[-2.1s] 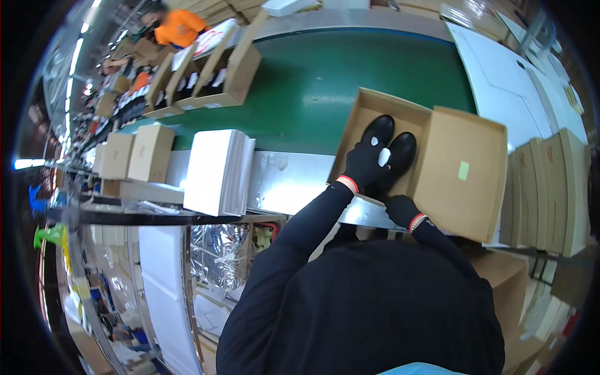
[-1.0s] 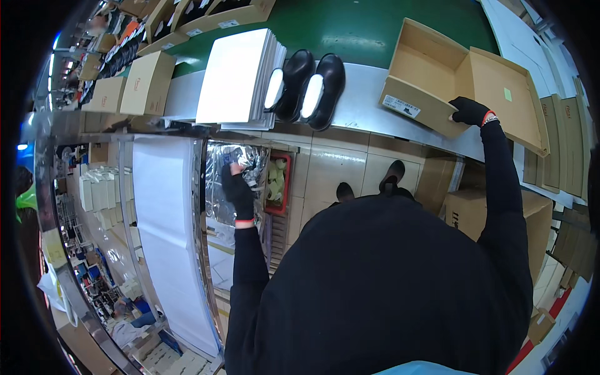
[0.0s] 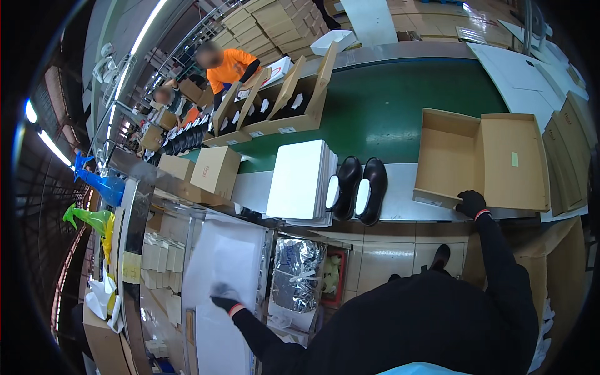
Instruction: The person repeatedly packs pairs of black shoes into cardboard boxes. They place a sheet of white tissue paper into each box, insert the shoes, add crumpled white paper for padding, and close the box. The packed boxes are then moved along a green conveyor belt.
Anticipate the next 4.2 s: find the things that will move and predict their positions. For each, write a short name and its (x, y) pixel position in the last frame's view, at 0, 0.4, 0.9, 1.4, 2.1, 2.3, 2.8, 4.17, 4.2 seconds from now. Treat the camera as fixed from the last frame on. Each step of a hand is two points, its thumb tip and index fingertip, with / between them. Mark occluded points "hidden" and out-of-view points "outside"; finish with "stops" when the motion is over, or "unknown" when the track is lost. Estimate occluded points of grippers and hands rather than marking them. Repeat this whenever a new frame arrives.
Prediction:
long white tissue paper sheet: (223, 281) (204, 282) (366, 205) (482, 145) (474, 158) (472, 151) (470, 149) (470, 176) (469, 176)
left hand: (214, 289)/(215, 284) (210, 286)/(212, 282) (457, 212)/(456, 205) (405, 154)/(388, 133) (378, 130)/(378, 119) (394, 115)/(391, 102) (421, 185)/(415, 168) (327, 206)/(317, 197) (328, 211)/(318, 201)
right hand: (455, 209)/(458, 197) (452, 212)/(456, 199) (460, 201)/(458, 162) (568, 143)/(572, 141) (580, 171)/(581, 164) (576, 182)/(578, 174) (502, 149)/(502, 124) (467, 198)/(458, 170) (467, 201)/(458, 170)

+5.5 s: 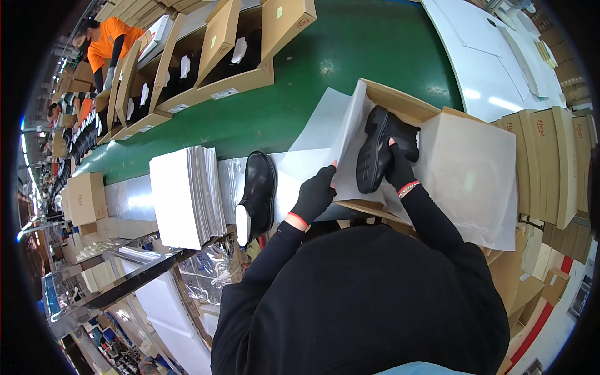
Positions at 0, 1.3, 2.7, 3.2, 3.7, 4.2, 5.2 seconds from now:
cardboard shoe box with hinged lid: (417, 155) (417, 155) (417, 155) (422, 175) (420, 174) (427, 174) (442, 183)
black ankle boot: (257, 195) (257, 195) (257, 195) (257, 195) (263, 191) (341, 182) hidden
long white tissue paper sheet: (427, 173) (441, 182) (430, 187) (462, 193) (451, 191) (454, 182) (411, 168)
white paper divider sheet: (174, 199) (174, 199) (180, 153) (395, 167) (398, 171) (398, 171) hidden
left hand: (333, 188)/(335, 162) (372, 197)/(369, 167) (152, 157)/(149, 146) (386, 141)/(381, 116) (284, 189)/(272, 156) (330, 189)/(330, 158) (393, 169)/(404, 136)
right hand: (391, 138)/(382, 136) (420, 164)/(438, 133) (436, 197)/(461, 166) (479, 226)/(507, 216) (485, 214)/(504, 208) (479, 203)/(488, 197) (376, 221)/(382, 201)

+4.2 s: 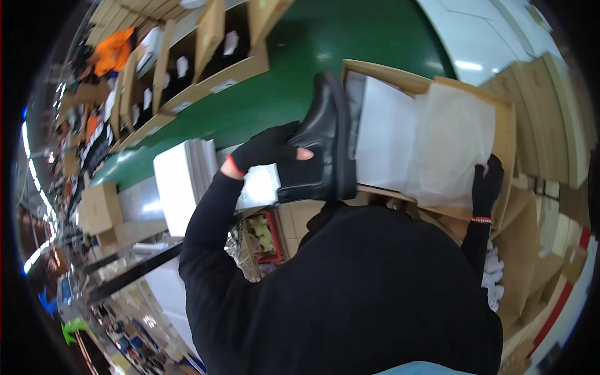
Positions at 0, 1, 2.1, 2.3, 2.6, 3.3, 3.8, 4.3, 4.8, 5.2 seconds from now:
cardboard shoe box with hinged lid: (422, 141) (429, 141) (386, 138) (379, 152) (390, 148) hidden hidden (577, 104) hidden hidden
long white tissue paper sheet: (450, 145) (394, 130) hidden hidden hidden hidden hidden hidden hidden hidden
stack of closed shoe boxes: (544, 117) (544, 117) (544, 117) (544, 117) (544, 117) (544, 117) (544, 117) (540, 137) (555, 128) (562, 121)
left hand: (308, 157)/(310, 130) (375, 133)/(378, 97) (341, 99)/(335, 81) (314, 141)/(314, 134) (295, 136)/(302, 125) (442, 86)/(436, 59) (503, 109)/(493, 112) (513, 110)/(502, 98) (536, 103)/(526, 96) (546, 110)/(542, 99)
right hand: (480, 165)/(490, 157) (365, 190)/(370, 168) (391, 191)/(422, 172) (410, 195)/(413, 189) (422, 187)/(418, 176) unknown

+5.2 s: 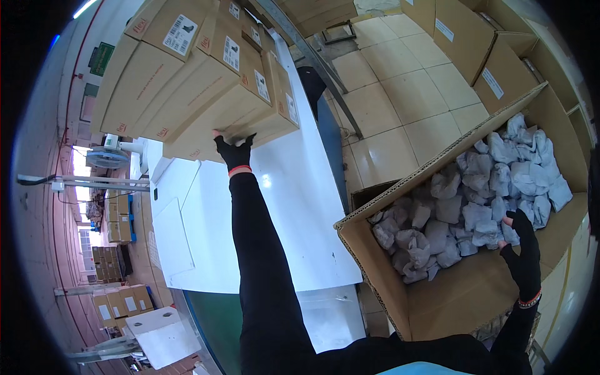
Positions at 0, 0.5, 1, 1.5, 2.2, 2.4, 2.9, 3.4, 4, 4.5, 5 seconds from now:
black ankle boot: hidden hidden hidden outside outside outside (307, 355) outside outside outside outside
left hand: (226, 129)/(221, 126) (305, 201)/(287, 186) (337, 299)/(319, 287) outside outside outside outside outside outside outside unknown
right hand: (505, 246)/(510, 220) (497, 251)/(499, 224) (496, 224)/(495, 207) (307, 347)/(289, 337) outside outside outside outside outside (354, 366)/(342, 366) (365, 366)/(351, 365)

